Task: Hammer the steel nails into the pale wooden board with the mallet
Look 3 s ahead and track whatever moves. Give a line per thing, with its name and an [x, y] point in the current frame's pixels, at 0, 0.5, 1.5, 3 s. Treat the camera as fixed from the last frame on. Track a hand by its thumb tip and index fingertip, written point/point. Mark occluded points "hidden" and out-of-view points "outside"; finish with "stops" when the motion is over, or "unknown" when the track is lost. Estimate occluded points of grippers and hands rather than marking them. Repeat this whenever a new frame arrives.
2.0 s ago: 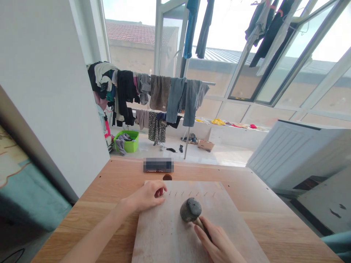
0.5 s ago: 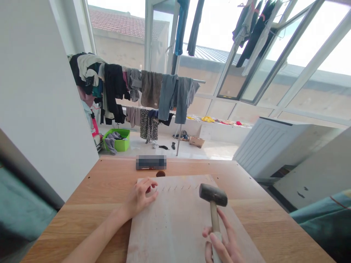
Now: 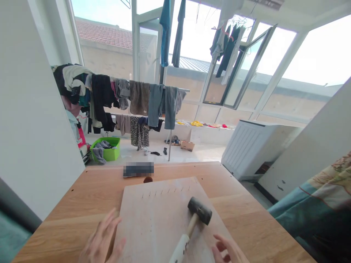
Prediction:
pale wooden board: [166, 221] [213, 215] [162, 237] [162, 237]
left hand: [121, 236]/[124, 219] [184, 254]/[185, 231] [125, 231]/[125, 222] [162, 193]/[165, 191]

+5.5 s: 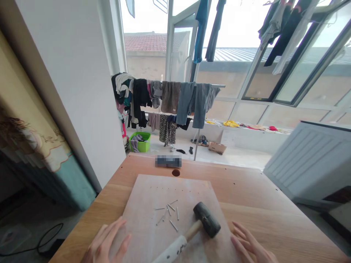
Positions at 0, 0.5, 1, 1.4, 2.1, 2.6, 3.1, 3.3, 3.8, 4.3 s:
black rubber mallet: [194, 229] [216, 227] [239, 224] [236, 227] [239, 228] [238, 229] [242, 217] [238, 215] [238, 218] [239, 224]
steel nail: hidden hidden [197, 200] [213, 192] [216, 195] [216, 198] stops
left hand: [126, 236]/[125, 223] [186, 212]/[188, 210] [193, 205]/[199, 204] [211, 195]/[215, 194] [215, 197]/[218, 198] [216, 199]/[219, 199] [215, 200]/[220, 195] [215, 200]/[221, 194] [216, 201]/[219, 192] [192, 227]/[197, 227]

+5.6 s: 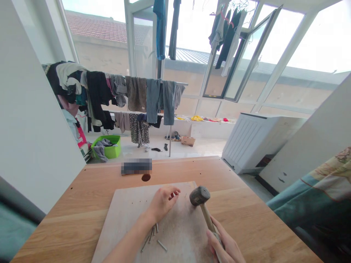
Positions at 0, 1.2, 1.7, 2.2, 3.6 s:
black rubber mallet: [206, 213] [191, 207] [199, 212] hidden [184, 207]
steel nail: hidden hidden hidden [166, 230] [169, 195]
left hand: [176, 197]/[181, 195] [173, 199]/[181, 189] [168, 222]/[173, 213] [164, 232]/[170, 231] [167, 198]/[173, 186]
right hand: [207, 230]/[203, 217] [193, 224]/[191, 210] [203, 231]/[199, 217] unknown

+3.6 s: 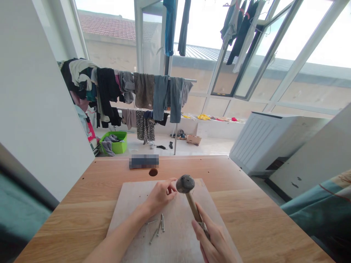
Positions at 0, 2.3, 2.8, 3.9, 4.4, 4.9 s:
black rubber mallet: [192, 203] hidden [181, 202] hidden hidden [186, 205]
left hand: [174, 193]/[180, 182] [168, 193]/[173, 190] [165, 194]/[172, 187] [161, 190]/[164, 187] [160, 192]/[162, 192] [160, 194]/[163, 189]

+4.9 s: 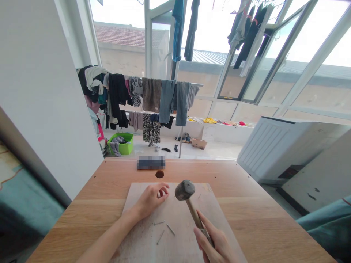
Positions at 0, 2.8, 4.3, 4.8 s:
black rubber mallet: [192, 209] [186, 216] hidden hidden
steel nail: [160, 223] [160, 223] [153, 207] [153, 194]
left hand: [166, 195]/[169, 191] [160, 197]/[164, 191] [146, 212]/[149, 213] [149, 195]/[153, 200]
right hand: [195, 226]/[193, 212] [186, 229]/[184, 225] unknown

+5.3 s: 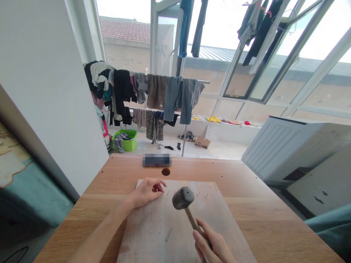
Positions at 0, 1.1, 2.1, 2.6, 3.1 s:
steel nail: [169, 234] [169, 234] [179, 250] [148, 191] [152, 191]
left hand: [163, 194]/[167, 189] [164, 214]/[169, 217] [176, 254]/[178, 256] [153, 189]/[154, 190] [153, 192]/[156, 187]

